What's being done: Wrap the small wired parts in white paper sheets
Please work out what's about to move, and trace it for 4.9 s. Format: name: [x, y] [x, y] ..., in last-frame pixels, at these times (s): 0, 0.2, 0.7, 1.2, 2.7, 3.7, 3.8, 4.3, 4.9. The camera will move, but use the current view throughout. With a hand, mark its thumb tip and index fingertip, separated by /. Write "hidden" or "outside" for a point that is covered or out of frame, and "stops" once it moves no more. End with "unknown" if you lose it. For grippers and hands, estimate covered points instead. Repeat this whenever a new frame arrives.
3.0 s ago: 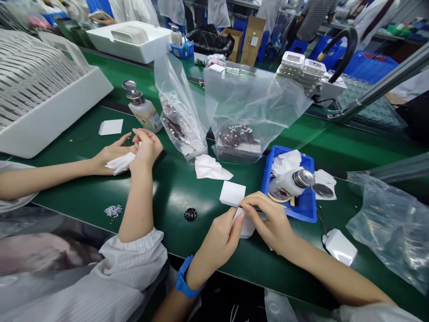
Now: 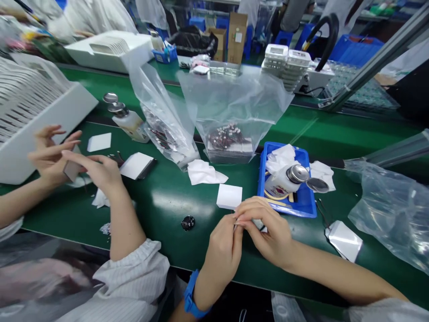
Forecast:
white wired panel with black edge: [237, 225] [240, 227] [240, 227] [241, 225] [247, 226] [248, 220] [249, 221] [254, 220] [254, 213]
left hand: [239, 226]/[248, 224] [238, 226]/[246, 229] [240, 229]/[248, 228] [244, 227]/[251, 222] [247, 226]/[252, 221] [248, 222]/[254, 216] [249, 223]/[254, 218] [249, 221]/[256, 220] [248, 220]/[253, 213]
right hand: [244, 220]/[240, 225] [244, 218]/[239, 224] [244, 219]/[239, 225] [253, 220]/[248, 226] [254, 220]/[251, 225] [258, 215]/[253, 219] [259, 215]/[253, 220] [268, 217]/[254, 215] [253, 218]/[257, 219]

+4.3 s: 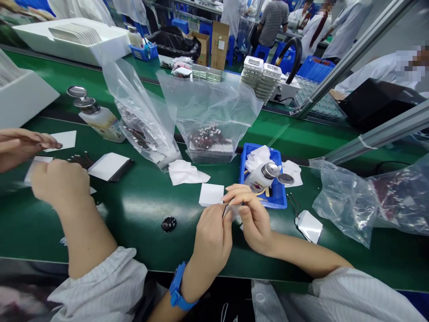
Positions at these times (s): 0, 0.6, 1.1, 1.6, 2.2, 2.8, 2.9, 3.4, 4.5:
white wired panel with black edge: [231, 212] [231, 206] [231, 211] [228, 212] [218, 208] [212, 208] [211, 209] [211, 207] [199, 266]
left hand: [227, 213]/[234, 213] [226, 214]/[232, 207] [228, 215]/[227, 208] [222, 217]/[224, 206] [208, 213]/[217, 204] [202, 213]/[213, 204] [201, 211]/[210, 204] [202, 210]/[208, 202] [187, 274]/[200, 261]
right hand: [242, 207]/[230, 206] [229, 210]/[232, 210] [234, 209]/[234, 214] [238, 200]/[239, 208] [250, 187]/[247, 195] [251, 185]/[250, 192] [252, 186]/[250, 192] [257, 184]/[255, 189] [215, 211]/[212, 216]

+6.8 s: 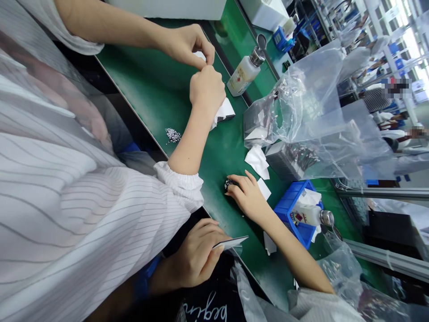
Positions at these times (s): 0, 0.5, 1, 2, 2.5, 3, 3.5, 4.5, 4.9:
white wired panel with black edge: hidden hidden [231, 250] [235, 252] [232, 248] [253, 241] [258, 236] [256, 233] [257, 233]
small folded white cloth: [269, 243] [269, 243] [269, 243] [269, 243] [269, 243] [269, 243] [266, 243] [262, 230] [262, 227]
right hand: [228, 192]/[226, 190] [230, 192]/[228, 191] [230, 194]/[228, 193] [229, 191]/[233, 183] [224, 193]/[231, 176] [298, 239]/[292, 233] [271, 237]/[269, 237] [266, 224]/[261, 225] [265, 222]/[261, 224]

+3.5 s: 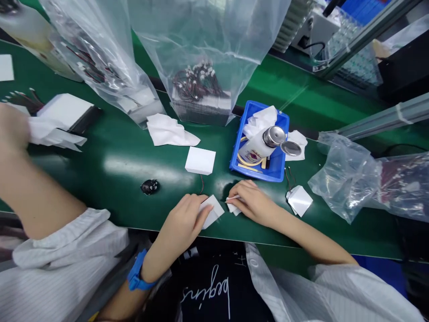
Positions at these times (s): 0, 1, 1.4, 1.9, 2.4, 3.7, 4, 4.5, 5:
white wired panel with black edge: [210, 211] [210, 208] [210, 207] [210, 209] [210, 209] [211, 210] [210, 210] [213, 213] [198, 161]
small folded white cloth: [234, 206] [221, 196] [220, 194] [222, 195] [222, 194] [237, 217] [240, 201] [241, 203] [235, 204]
left hand: [210, 207]/[210, 201] [211, 204]/[207, 196] [210, 204]/[206, 198] [211, 204]/[206, 199] [211, 205]/[206, 200] [209, 204]/[205, 200] [208, 211]/[210, 201] [214, 223]/[218, 209] [216, 177]/[209, 150]
right hand: [228, 201]/[230, 200] [217, 191]/[215, 194] [216, 190]/[215, 193] [215, 190]/[214, 193] [216, 191]/[215, 194] [230, 216]/[230, 220] [233, 199]/[233, 199] [234, 200]/[232, 200] [240, 214]/[237, 198]

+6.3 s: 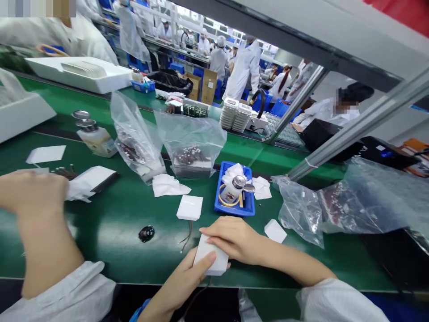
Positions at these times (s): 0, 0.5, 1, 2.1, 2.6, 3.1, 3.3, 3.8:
left hand: [214, 251]/[219, 248] [209, 243]/[213, 240] [207, 245]/[207, 246] [214, 237]/[224, 242] [214, 236]/[224, 246] [214, 234]/[216, 252] stops
right hand: [211, 242]/[200, 233] [202, 237]/[194, 229] [203, 241]/[192, 229] [204, 229]/[202, 230] [207, 228]/[198, 225] stops

